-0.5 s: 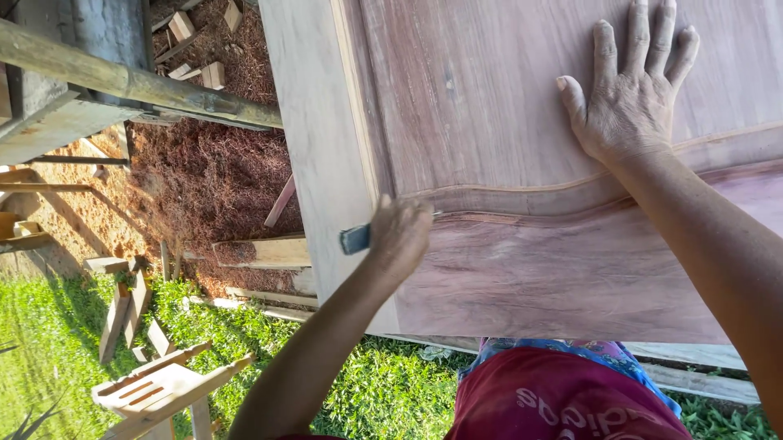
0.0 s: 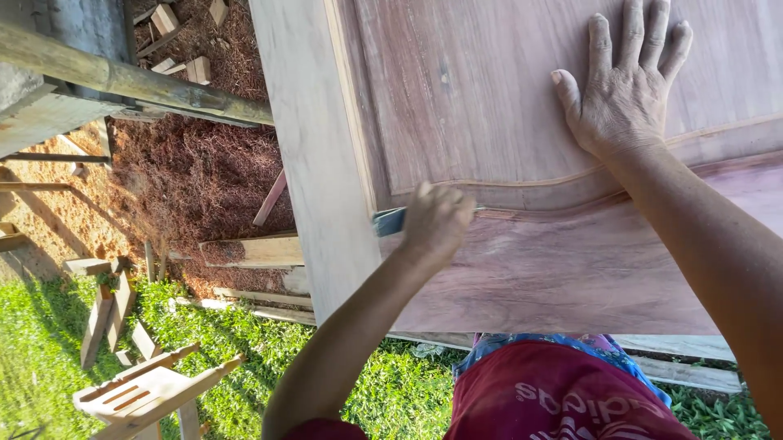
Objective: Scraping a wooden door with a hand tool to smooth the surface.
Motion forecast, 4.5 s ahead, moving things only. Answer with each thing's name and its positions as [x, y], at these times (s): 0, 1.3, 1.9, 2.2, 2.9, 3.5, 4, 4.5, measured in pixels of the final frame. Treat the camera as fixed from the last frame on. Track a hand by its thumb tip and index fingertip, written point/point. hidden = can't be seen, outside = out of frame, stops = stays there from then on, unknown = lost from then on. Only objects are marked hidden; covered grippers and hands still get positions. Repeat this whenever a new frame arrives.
dark blue-grey hand scraper: [416, 216] [324, 235] [333, 230] [414, 215] [448, 220] [339, 212] [356, 186] [349, 187]
left hand: [458, 204]/[457, 212] [356, 227]/[365, 225] [370, 221]/[373, 221] [448, 207]/[453, 210] [493, 210]/[494, 213] [376, 213]/[378, 216] stops
right hand: [557, 73]/[603, 18] [560, 72]/[603, 18] [559, 71]/[602, 18] [559, 72]/[600, 19] [558, 73]/[598, 20] [558, 70]/[602, 26] [605, 80]/[648, 49] [581, 77]/[618, 41]

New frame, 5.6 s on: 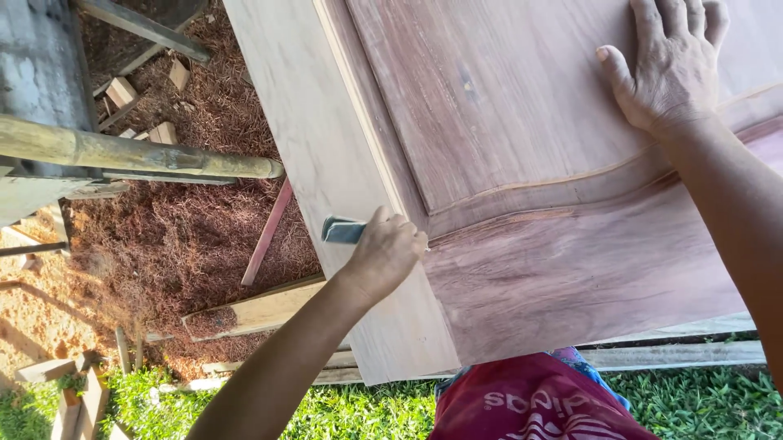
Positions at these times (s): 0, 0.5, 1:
dark blue-grey hand scraper: [367, 236] [309, 271] [318, 357]
left hand: [409, 245]/[410, 249] [344, 256]/[352, 254] [321, 356]/[321, 351]
right hand: [604, 50]/outside [608, 55]/[642, 2] [623, 177]/[628, 187]

